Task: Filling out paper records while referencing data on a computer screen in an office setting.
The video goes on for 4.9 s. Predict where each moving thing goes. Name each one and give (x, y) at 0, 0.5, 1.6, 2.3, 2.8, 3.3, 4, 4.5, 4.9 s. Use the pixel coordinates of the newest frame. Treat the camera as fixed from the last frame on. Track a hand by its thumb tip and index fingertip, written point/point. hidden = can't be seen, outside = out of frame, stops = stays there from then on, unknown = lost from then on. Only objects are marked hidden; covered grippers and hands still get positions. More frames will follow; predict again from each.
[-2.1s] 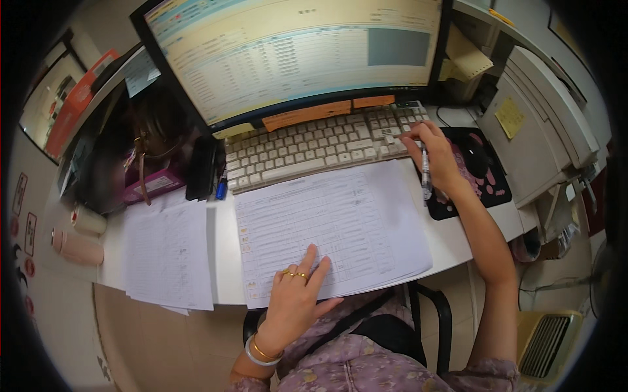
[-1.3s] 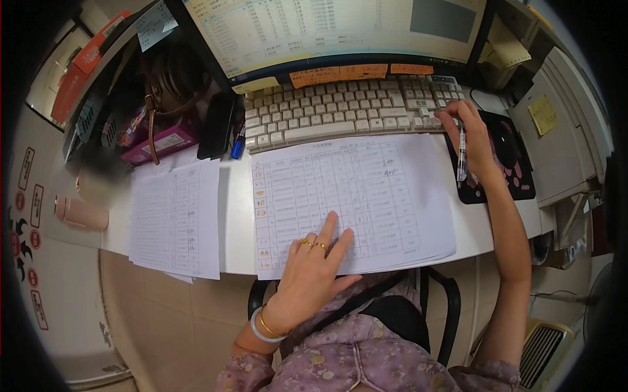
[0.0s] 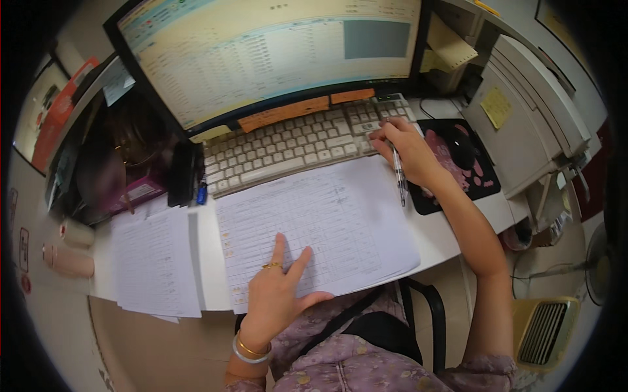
clear pen with grey grip: (398, 171) (411, 163) (413, 163) (415, 169) (358, 175) (361, 173) (346, 177) (344, 178) (363, 166)
right hand: (374, 141)/(379, 137) (385, 135)/(391, 131) (384, 134)/(390, 129) (382, 136)/(388, 132) (309, 194)/(322, 201) (315, 191)/(330, 194) (304, 200)/(323, 199) (304, 199)/(323, 199) (314, 179)/(329, 184)

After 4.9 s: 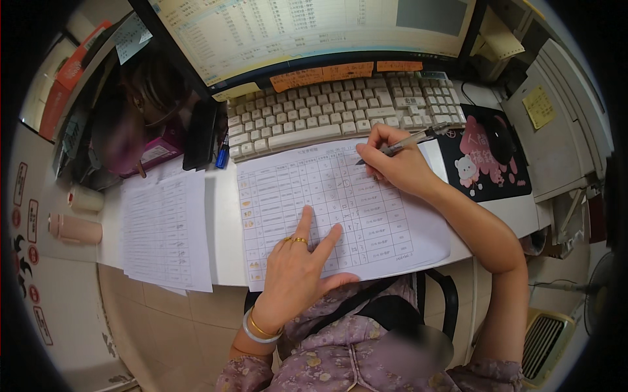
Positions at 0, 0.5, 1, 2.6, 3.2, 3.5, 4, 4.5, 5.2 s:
clear pen with grey grip: (407, 143) (404, 143) (422, 142) (446, 264) (454, 266) (459, 266) (463, 269) (449, 246) (403, 181)
left hand: (350, 280)/(332, 229) (338, 253)/(334, 228) (333, 249)/(330, 228) (312, 254)/(312, 230) (313, 254)/(310, 232) (311, 255)/(309, 234) (311, 254)/(309, 234) (319, 251)/(315, 230) (332, 249)/(327, 228)
right hand: (352, 150)/(367, 157) (361, 140)/(370, 147) (368, 129)/(372, 142) (409, 249)/(431, 187) (424, 231)/(433, 187) (426, 239)/(435, 189) (419, 241)/(435, 190) (400, 204)/(424, 165) (376, 162)/(368, 152)

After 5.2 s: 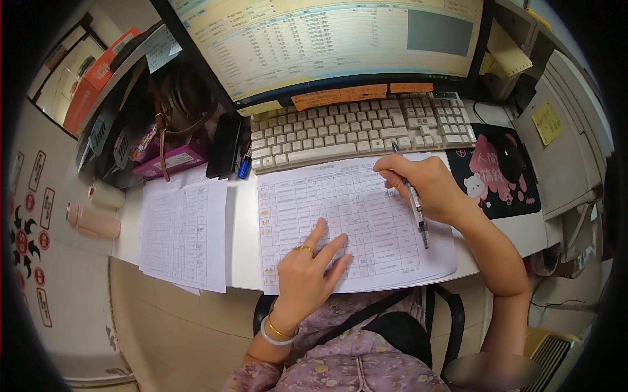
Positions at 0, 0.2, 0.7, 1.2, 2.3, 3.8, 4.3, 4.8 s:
right hand: (388, 179)/(380, 170) (384, 188)/(377, 178) (378, 191)/(379, 183) (380, 192)/(382, 184) (383, 194)/(382, 185) unknown

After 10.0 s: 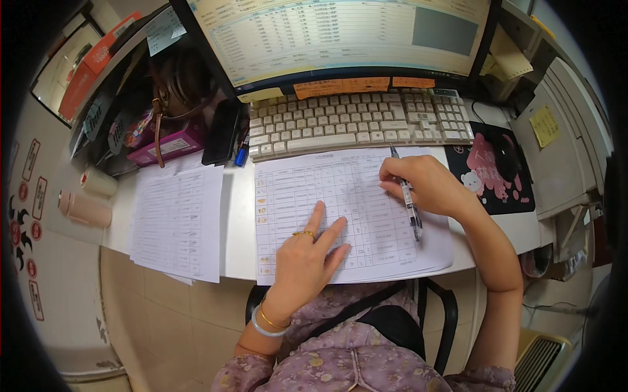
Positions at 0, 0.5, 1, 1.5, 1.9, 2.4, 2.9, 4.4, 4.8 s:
clear pen with grey grip: (407, 195) (465, 158) (468, 147) (465, 144) (471, 145) (470, 149) (470, 153) (473, 140) (455, 146)
right hand: (383, 189)/(388, 180) (441, 132)/(444, 129) (453, 124)/(455, 122) (446, 119)/(448, 117) (450, 124)/(453, 121) (448, 128)/(452, 125) (448, 130)/(453, 128) (459, 116)/(463, 119) (436, 121)/(440, 119)

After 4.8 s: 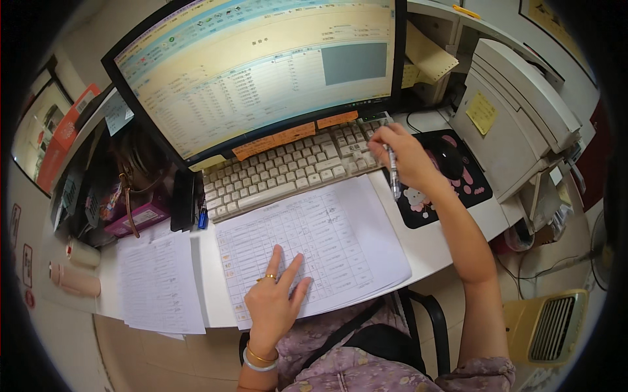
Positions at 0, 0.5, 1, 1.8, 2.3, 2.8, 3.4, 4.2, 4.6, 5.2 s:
clear pen with grey grip: (392, 165) (398, 168) (385, 252) (383, 215) (374, 224) (375, 223) (374, 226) (370, 222) (410, 170) (400, 160)
printed record sheet with orange pictures: (299, 248) (299, 248) (297, 247) (287, 255) (162, 275) (164, 280) stops
left hand: (306, 282)/(296, 260) (308, 316)/(303, 289) (290, 297)/(284, 296) (259, 303)/(268, 296) (134, 331)/(135, 324) (147, 331)/(153, 330) (148, 331)/(152, 312) (319, 335)/(323, 318) (328, 330)/(333, 312) (324, 331)/(331, 310)
right hand: (369, 147)/(373, 144) (370, 153)/(373, 150) (362, 273)/(359, 263) (354, 242)/(364, 232) (365, 249)/(363, 225) (364, 250)/(363, 223) (362, 251)/(362, 227) (358, 246)/(358, 222) (379, 174)/(380, 174) (378, 140)/(385, 140)

